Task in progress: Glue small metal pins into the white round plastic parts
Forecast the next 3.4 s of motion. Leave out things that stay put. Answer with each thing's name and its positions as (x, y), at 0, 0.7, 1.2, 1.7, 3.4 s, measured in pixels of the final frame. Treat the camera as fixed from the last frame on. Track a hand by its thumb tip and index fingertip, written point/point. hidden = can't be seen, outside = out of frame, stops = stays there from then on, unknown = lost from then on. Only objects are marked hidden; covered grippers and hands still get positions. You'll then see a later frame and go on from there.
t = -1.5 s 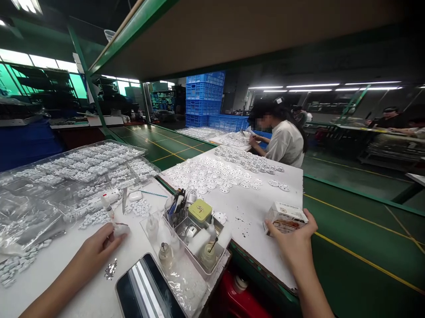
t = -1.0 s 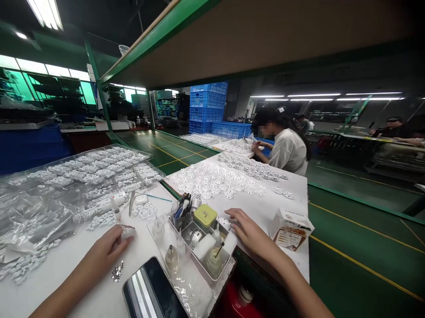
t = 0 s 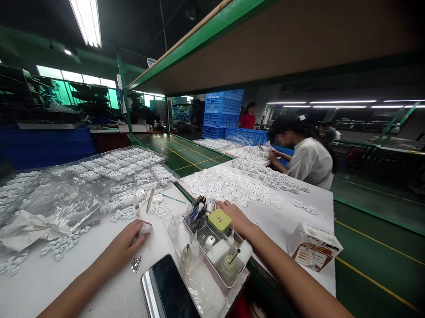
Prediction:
left hand: (150, 231)/(145, 238) (149, 226)/(147, 227) (151, 226)/(147, 233) (133, 234)/(134, 223) (117, 241)/(110, 244)
right hand: (217, 216)/(215, 209) (230, 217)/(230, 210) (223, 215)/(227, 210) (227, 202)/(230, 198) unknown

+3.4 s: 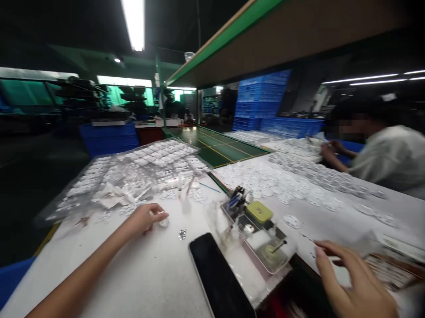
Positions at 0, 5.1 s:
white round plastic part: (163, 221) (139, 224)
left hand: (170, 215)/(164, 216) (132, 234)/(142, 230)

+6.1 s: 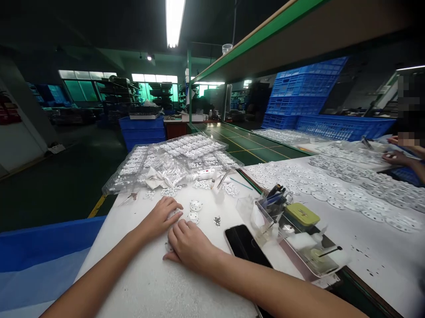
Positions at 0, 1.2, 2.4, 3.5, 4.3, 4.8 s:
white round plastic part: (170, 246) hidden (175, 220) stops
white round plastic part: hidden (287, 192) (214, 248) (172, 231) stops
white round plastic part: hidden hidden hidden hidden (294, 204) (308, 206)
left hand: (180, 212)/(183, 211) (195, 235)/(206, 223) (171, 200)/(178, 189) (207, 249)/(217, 228) (205, 251)/(216, 230) (202, 253)/(213, 233)
right hand: (160, 265)/(170, 236) (284, 195)/(284, 189) (210, 265)/(218, 247) (259, 185)/(256, 178) (297, 201)/(292, 197) (300, 204)/(307, 201)

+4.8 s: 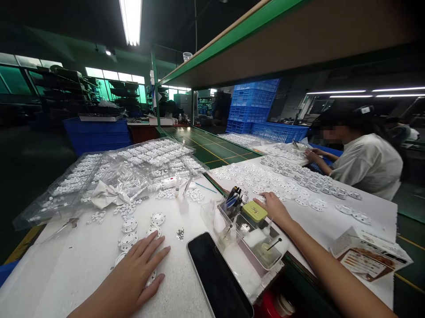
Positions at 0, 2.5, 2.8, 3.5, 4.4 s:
white round plastic part: (261, 200) (117, 286) stops
white round plastic part: hidden hidden hidden (251, 192) outside
right hand: (255, 199)/(259, 196) (237, 185)/(238, 179) (236, 189)/(236, 184) (245, 188)/(248, 188) outside

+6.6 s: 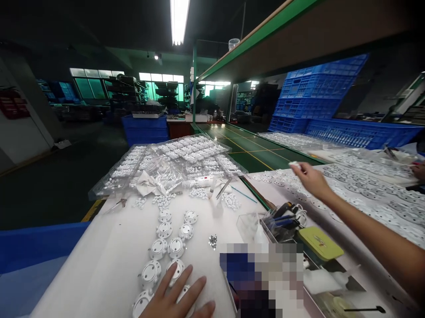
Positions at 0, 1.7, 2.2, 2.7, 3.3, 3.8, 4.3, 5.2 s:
white round plastic part: (295, 166) (118, 245) stops
white round plastic part: hidden hidden (259, 181) (276, 175) (226, 161) (105, 266) (105, 296) (105, 296)
right hand: (289, 166)/(291, 168) (273, 174)/(272, 170) (257, 185)/(255, 180) (271, 177)/(272, 173) (224, 175)/(215, 158) (110, 299)/(98, 282) (123, 299)/(106, 267) (301, 198)/(303, 193)

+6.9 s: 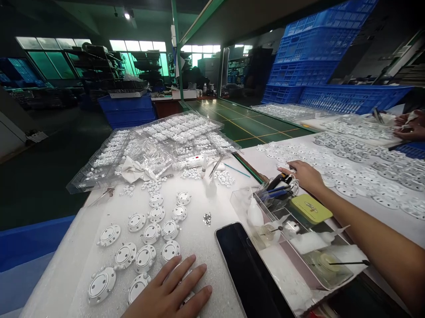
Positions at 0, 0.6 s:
white round plastic part: (290, 170) (317, 153)
right hand: (280, 169)/(286, 166) (308, 148)/(313, 151)

